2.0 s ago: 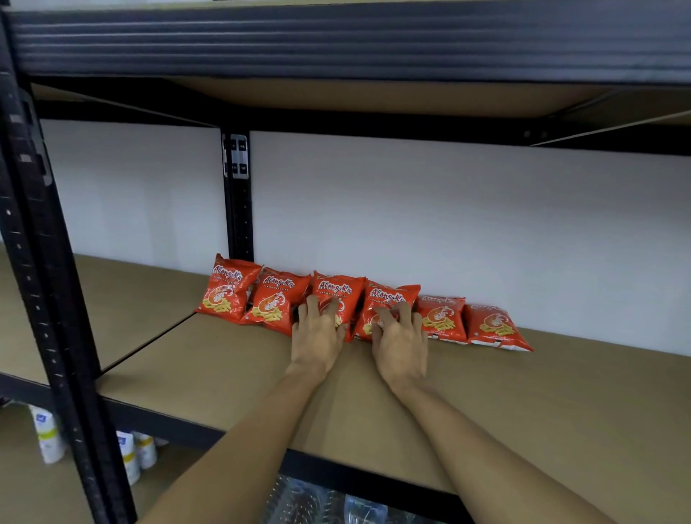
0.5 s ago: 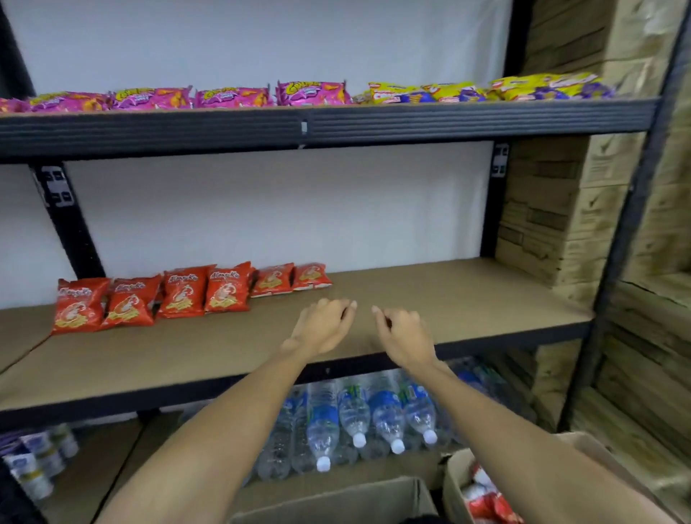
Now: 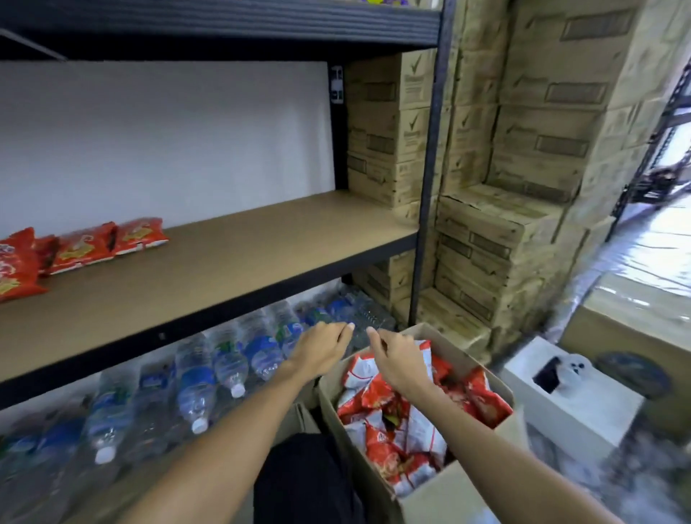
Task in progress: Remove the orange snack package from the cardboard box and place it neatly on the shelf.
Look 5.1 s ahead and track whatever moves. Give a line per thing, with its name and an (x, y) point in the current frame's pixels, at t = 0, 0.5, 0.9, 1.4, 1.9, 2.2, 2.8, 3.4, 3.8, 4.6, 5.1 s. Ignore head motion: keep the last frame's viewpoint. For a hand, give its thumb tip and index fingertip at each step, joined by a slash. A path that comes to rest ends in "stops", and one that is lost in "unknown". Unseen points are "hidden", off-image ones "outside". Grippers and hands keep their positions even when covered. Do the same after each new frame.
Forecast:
orange snack package: (382, 452) (382, 452) (382, 452) (382, 452) (386, 451) (387, 451) (379, 391) (376, 363) (338, 320) (151, 264) (75, 248)
orange snack package: (423, 432) (423, 432) (424, 420) (429, 408) (439, 402) (430, 403) (429, 404) (420, 369) (401, 325) (241, 262) (179, 245)
left hand: (350, 323)/(342, 345) (404, 397)/(392, 408) (390, 405)/(382, 411) (392, 405)/(384, 414) (387, 437)/(375, 411) (388, 445)/(373, 432) (377, 392)/(371, 381) (371, 355)/(365, 352) (328, 307)/(325, 303) (157, 245)/(124, 231) (87, 246)/(28, 228)
right hand: (371, 330)/(384, 356) (436, 398)/(443, 401) (421, 410)/(439, 411) (422, 403)/(443, 386) (451, 391)/(454, 383) (418, 410)/(445, 383) (432, 407)/(454, 382) (419, 364)/(436, 353) (397, 328)/(411, 321) (222, 251)/(251, 225) (156, 233)/(179, 218)

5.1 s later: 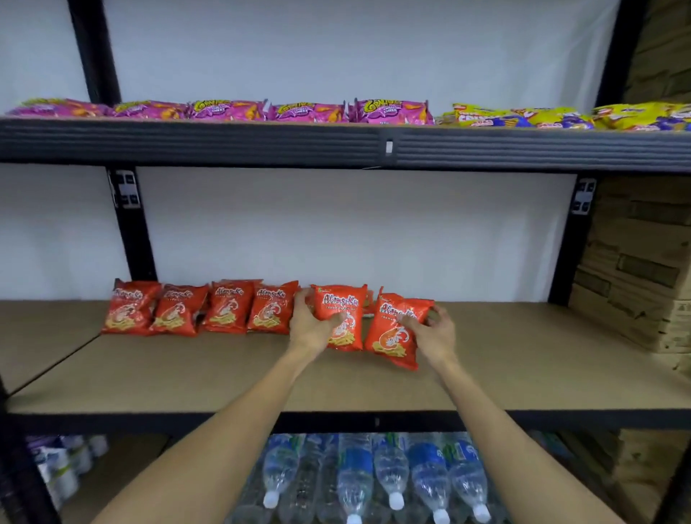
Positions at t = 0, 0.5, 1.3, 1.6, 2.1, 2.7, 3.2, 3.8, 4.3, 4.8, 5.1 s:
orange snack package: (339, 316) (322, 304) stops
orange snack package: (397, 327) (369, 312) (360, 309) stops
left hand: (347, 316)/(313, 289) (323, 303)/(298, 286) (322, 314)/(309, 299) (323, 314)/(313, 301) (324, 315)/(315, 308) (355, 318)/(350, 323) (524, 391)/(508, 395) outside outside outside outside
right hand: (397, 319)/(416, 308) (367, 299)/(386, 287) (360, 300)/(366, 293) (349, 310)/(357, 298) (355, 316)/(359, 304) (392, 319)/(392, 321) (533, 390)/(545, 419) outside outside outside outside

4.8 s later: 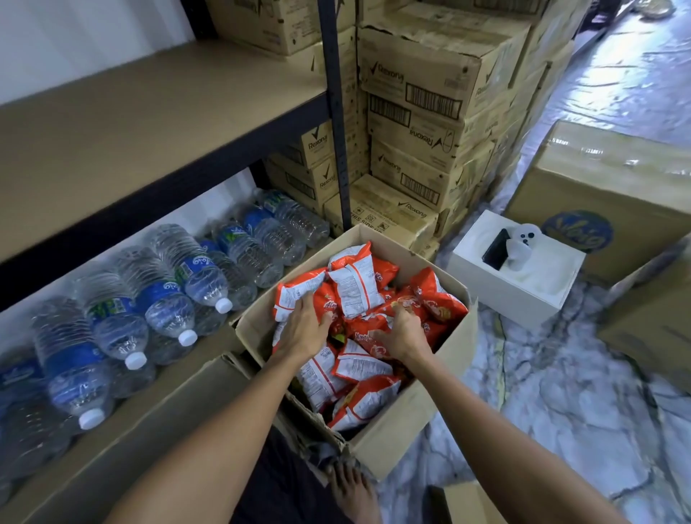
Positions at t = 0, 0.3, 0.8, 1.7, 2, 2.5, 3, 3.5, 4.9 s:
orange snack package: (325, 303) (328, 306) (329, 305) (316, 297) (279, 280) (8, 266) outside outside hidden
orange snack package: (369, 330) (368, 331) (367, 323) (361, 304) (329, 287) (89, 269) outside outside hidden
left hand: (330, 311)/(311, 289) (335, 308)/(323, 300) (335, 313)/(325, 301) (302, 261)/(301, 277) (293, 294)/(259, 267) outside unknown
right hand: (368, 334)/(386, 313) (372, 327)/(381, 324) (375, 309)/(387, 300) (354, 282)/(377, 282) (320, 256)/(344, 263) (58, 263)/(140, 209) outside outside unknown

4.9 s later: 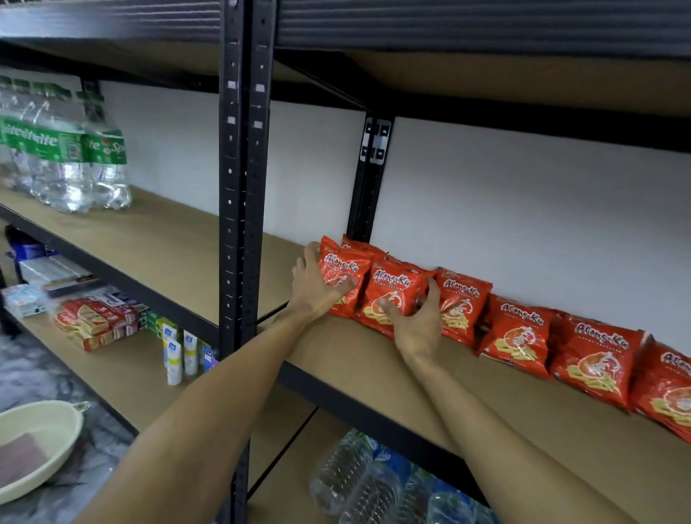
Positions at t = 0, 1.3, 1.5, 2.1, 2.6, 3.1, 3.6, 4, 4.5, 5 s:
orange snack package: (392, 296) (395, 293) (397, 291) (428, 310) (428, 310) hidden hidden hidden hidden hidden
left hand: (358, 280)/(318, 246) (348, 285)/(344, 266) (343, 281)/(338, 260) (440, 286)/(431, 283) outside unknown
right hand: (377, 297)/(429, 277) (385, 303)/(398, 281) (384, 302)/(399, 278) (524, 314)/(521, 303) outside unknown

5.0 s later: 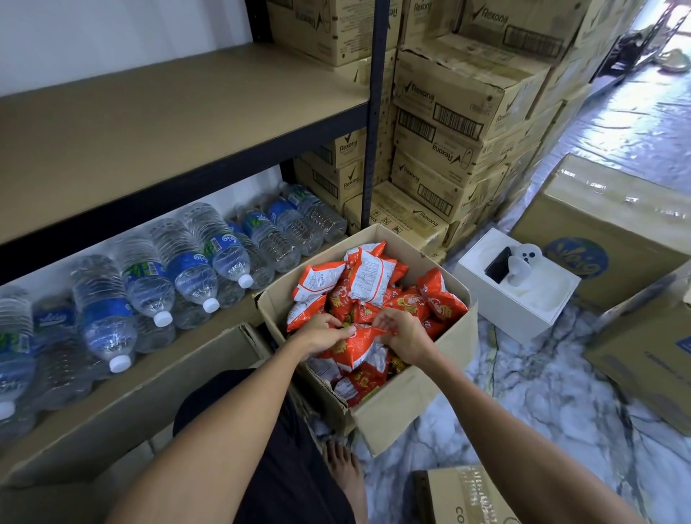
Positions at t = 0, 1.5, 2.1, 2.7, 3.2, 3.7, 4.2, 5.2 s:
orange snack package: (352, 346) (321, 291) (316, 289) (320, 292) (302, 275) (210, 237) (5, 170) outside
orange snack package: (368, 277) (370, 268) (364, 290) (366, 305) (358, 301) (282, 248) (135, 169) outside
left hand: (356, 329)/(344, 328) (329, 303)/(304, 300) (322, 296)/(299, 298) (328, 296)/(303, 294) (313, 279)/(291, 270) (221, 244)/(191, 218) (12, 172)/outside outside
right hand: (378, 343)/(375, 330) (355, 278)/(382, 271) (364, 295)/(378, 283) (359, 322)/(384, 300) (363, 296)/(375, 283) (286, 234)/(293, 222) (134, 171)/(169, 140) outside

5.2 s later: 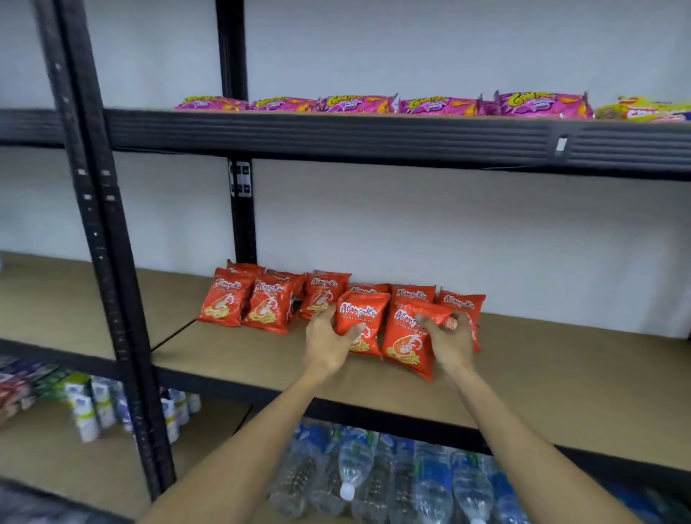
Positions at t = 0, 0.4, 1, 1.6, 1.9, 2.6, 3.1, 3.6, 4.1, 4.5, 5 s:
orange snack package: (361, 321) (320, 307) (319, 303) (317, 303) (316, 304) (317, 307) (317, 307) (317, 307) hidden hidden hidden
orange snack package: (415, 337) (378, 324) (364, 316) (367, 308) (365, 312) (365, 312) (365, 312) (365, 312) (365, 312) hidden hidden
left hand: (368, 324)/(347, 308) (322, 311)/(297, 291) (324, 314)/(299, 291) (322, 317)/(311, 298) (322, 318)/(311, 299) (325, 321)/(311, 299) (392, 325)/(387, 311) (566, 404)/(553, 400) outside outside outside
right hand: (416, 317)/(438, 311) (374, 298)/(392, 304) (364, 296)/(390, 284) (346, 320)/(374, 300) (342, 325)/(370, 307) (356, 321)/(384, 301) (437, 338)/(460, 322) (620, 418)/(632, 437) outside outside outside

